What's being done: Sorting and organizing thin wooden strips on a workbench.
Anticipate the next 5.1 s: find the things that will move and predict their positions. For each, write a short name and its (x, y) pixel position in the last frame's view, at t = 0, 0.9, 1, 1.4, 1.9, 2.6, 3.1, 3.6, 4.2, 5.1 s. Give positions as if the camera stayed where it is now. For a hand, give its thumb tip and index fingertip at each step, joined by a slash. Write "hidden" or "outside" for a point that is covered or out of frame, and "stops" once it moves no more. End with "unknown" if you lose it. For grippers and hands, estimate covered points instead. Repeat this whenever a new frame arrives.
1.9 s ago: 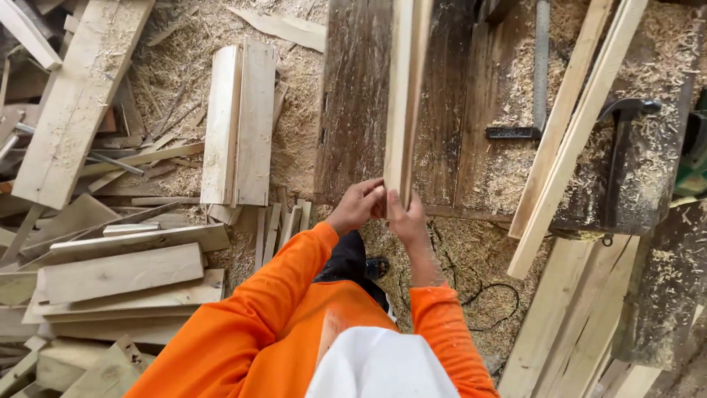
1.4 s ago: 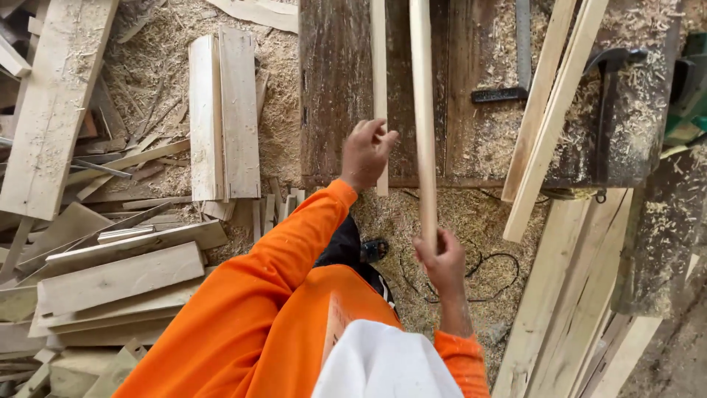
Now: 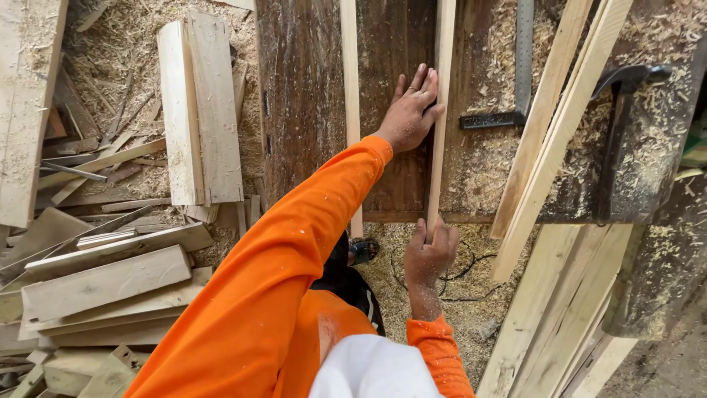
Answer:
thin brown-faced wooden strip: (443, 77) (447, 20) (447, 17) outside outside (441, 150) outside (421, 178) (443, 128) (448, 66)
left hand: (441, 107)/(434, 72) (446, 43)/(438, 5) (446, 84)/(438, 41) (450, 81)/(442, 37) (453, 26)/outside (416, 238)/(457, 217) outside/(691, 350) (429, 186)/(413, 153) (445, 158)/(434, 119) (450, 87)/(439, 47)
right hand: (422, 221)/(436, 215) (428, 154)/(442, 151) (428, 151)/(442, 148) (432, 129)/(446, 124) (431, 71)/(447, 72) (423, 304)/(432, 310) (468, 396)/(513, 361) (412, 326)/(420, 320) (422, 262)/(433, 263) (428, 200)/(440, 196)

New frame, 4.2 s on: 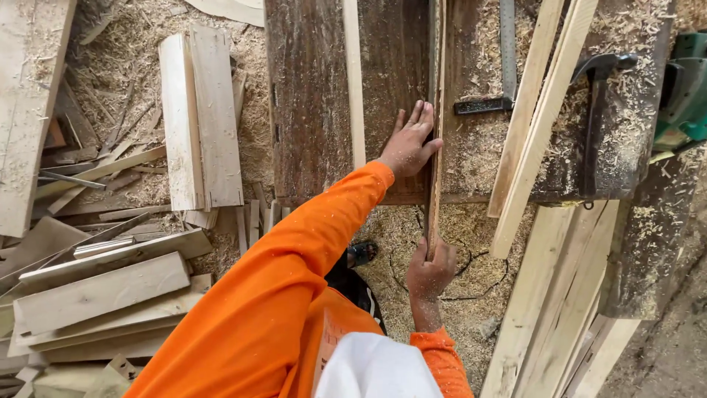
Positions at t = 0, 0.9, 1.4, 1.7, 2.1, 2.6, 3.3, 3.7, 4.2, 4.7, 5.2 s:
thin brown-faced wooden strip: (437, 111) (440, 54) (444, 1) outside outside (444, 97) (415, 186) (436, 207) (462, 214) hidden hidden
thin pale wooden strip: (356, 88) (356, 88) (356, 88) (356, 88) (356, 88) (356, 88) (356, 88) (356, 88) (356, 88) (356, 88) (390, 143)
left hand: (441, 139)/(429, 104) (443, 73)/(431, 38) (446, 15)/outside (446, 48)/(432, 9) (447, 18)/outside (442, 147)/(418, 128) (418, 217)/(434, 194) (446, 241)/(458, 221) (494, 263)/(492, 268) (68, 294)/(77, 278) (346, 149)/(352, 142)
right hand: (423, 239)/(434, 240) (427, 178)/(438, 174) (429, 127)/(443, 125) (430, 115)/(444, 113) (430, 84)/(443, 83) (429, 231)/(438, 231) (506, 263)/(510, 258) (474, 331)/(460, 312) unknown

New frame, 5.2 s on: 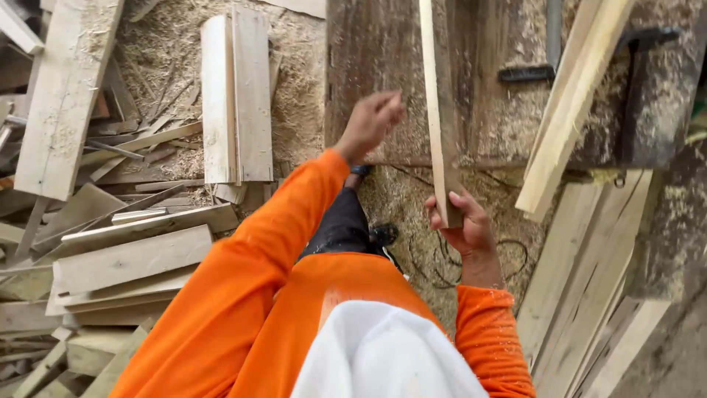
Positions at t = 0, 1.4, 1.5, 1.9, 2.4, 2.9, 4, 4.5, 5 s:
thin pale wooden strip: (435, 99) (476, 90) (475, 93) (475, 80) (479, 46) outside outside outside (483, 152)
left hand: (394, 103)/(397, 100) (473, 114)/(467, 85) (473, 108)/(467, 79) (473, 92)/(468, 63) (478, 54)/(472, 26) (483, 1)/outside outside outside (477, 202)/(507, 195)
right hand: (454, 194)/(438, 178) (454, 222)/(469, 220) (456, 216)/(470, 214) (458, 200)/(474, 194) (463, 163)/(477, 158) (467, 116)/(481, 111) (473, 35)/(486, 34) (474, 31)/(485, 36) (477, 289)/(478, 293)

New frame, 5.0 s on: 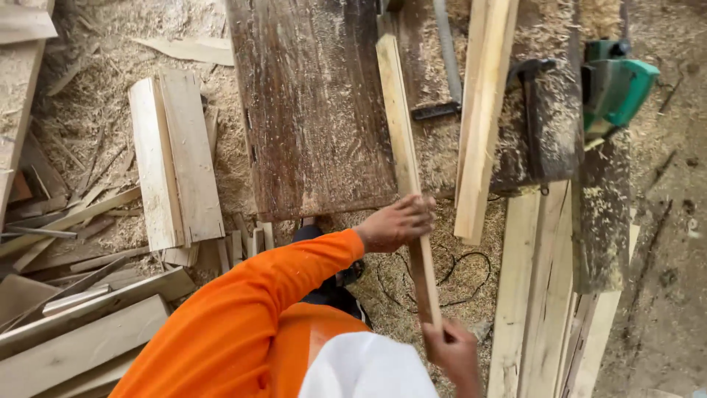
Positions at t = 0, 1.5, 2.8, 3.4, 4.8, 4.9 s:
thin pale wooden strip: (409, 188) (395, 111) (384, 41) (381, 25) (372, 195) (373, 200)
left hand: (413, 236)/(437, 226) (398, 143)/(387, 117) (383, 44)/(373, 17) (380, 25)/outside (372, 206)/(385, 216) (374, 205)/(388, 215)
right hand: (431, 322)/(434, 324) (399, 230)/(413, 224) (386, 134)/(399, 124) (382, 114)/(396, 105) (483, 217)/(495, 216) (448, 249)/(454, 244)

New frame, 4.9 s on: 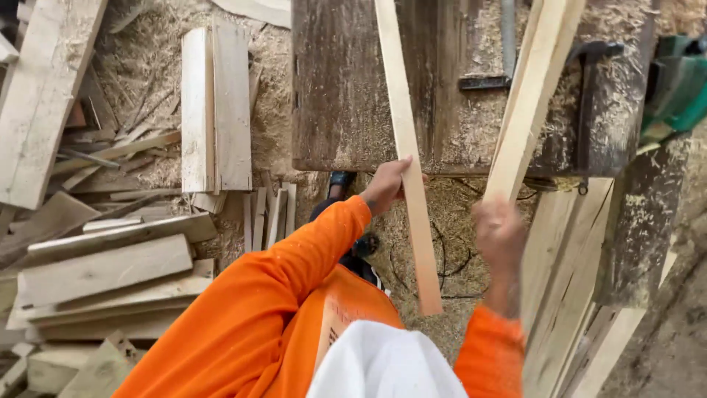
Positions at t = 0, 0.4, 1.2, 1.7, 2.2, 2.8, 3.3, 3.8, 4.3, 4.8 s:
thin pale wooden strip: (408, 149) (405, 128) (442, 90) (445, 69) (446, 38) outside outside outside outside (459, 188)
left hand: (409, 154)/(420, 167) (407, 113)/(405, 116) (441, 139)/(435, 108) (442, 107)/(439, 79) (444, 69)/(442, 41) (448, 10)/outside (447, 35)/(442, 3) (451, 4)/outside (452, 14)/outside (458, 213)/(490, 210)
right hand: (476, 205)/(482, 204) (404, 266)/(434, 240) (422, 219)/(437, 210) (428, 188)/(439, 182) (431, 150)/(442, 144) (433, 93)/(442, 88) (434, 78)/(446, 75) (436, 47)/(446, 47) (444, 62)/(445, 68) (474, 299)/(463, 298)

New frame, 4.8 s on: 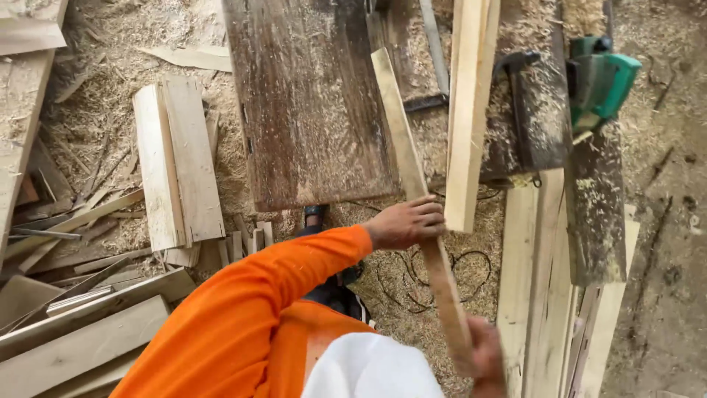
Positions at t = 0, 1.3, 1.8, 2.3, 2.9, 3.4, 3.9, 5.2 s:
thin pale wooden strip: (420, 210) (388, 112) (384, 98) (382, 76) (376, 46) (374, 16) (371, 5) (370, 189)
left hand: (423, 234)/(451, 227) (395, 143)/(384, 119) (391, 128)/(380, 105) (388, 105)/(378, 82) (383, 65)/(372, 44) (379, 33)/(369, 12) (384, 42)/(369, 15) (386, 215)/(379, 205)
right hand: (456, 315)/(446, 316) (397, 237)/(402, 247) (391, 221)/(395, 231) (389, 195)/(392, 202) (386, 156)/(390, 165) (380, 104)/(394, 103) (377, 84)/(390, 82) (440, 266)/(425, 278)

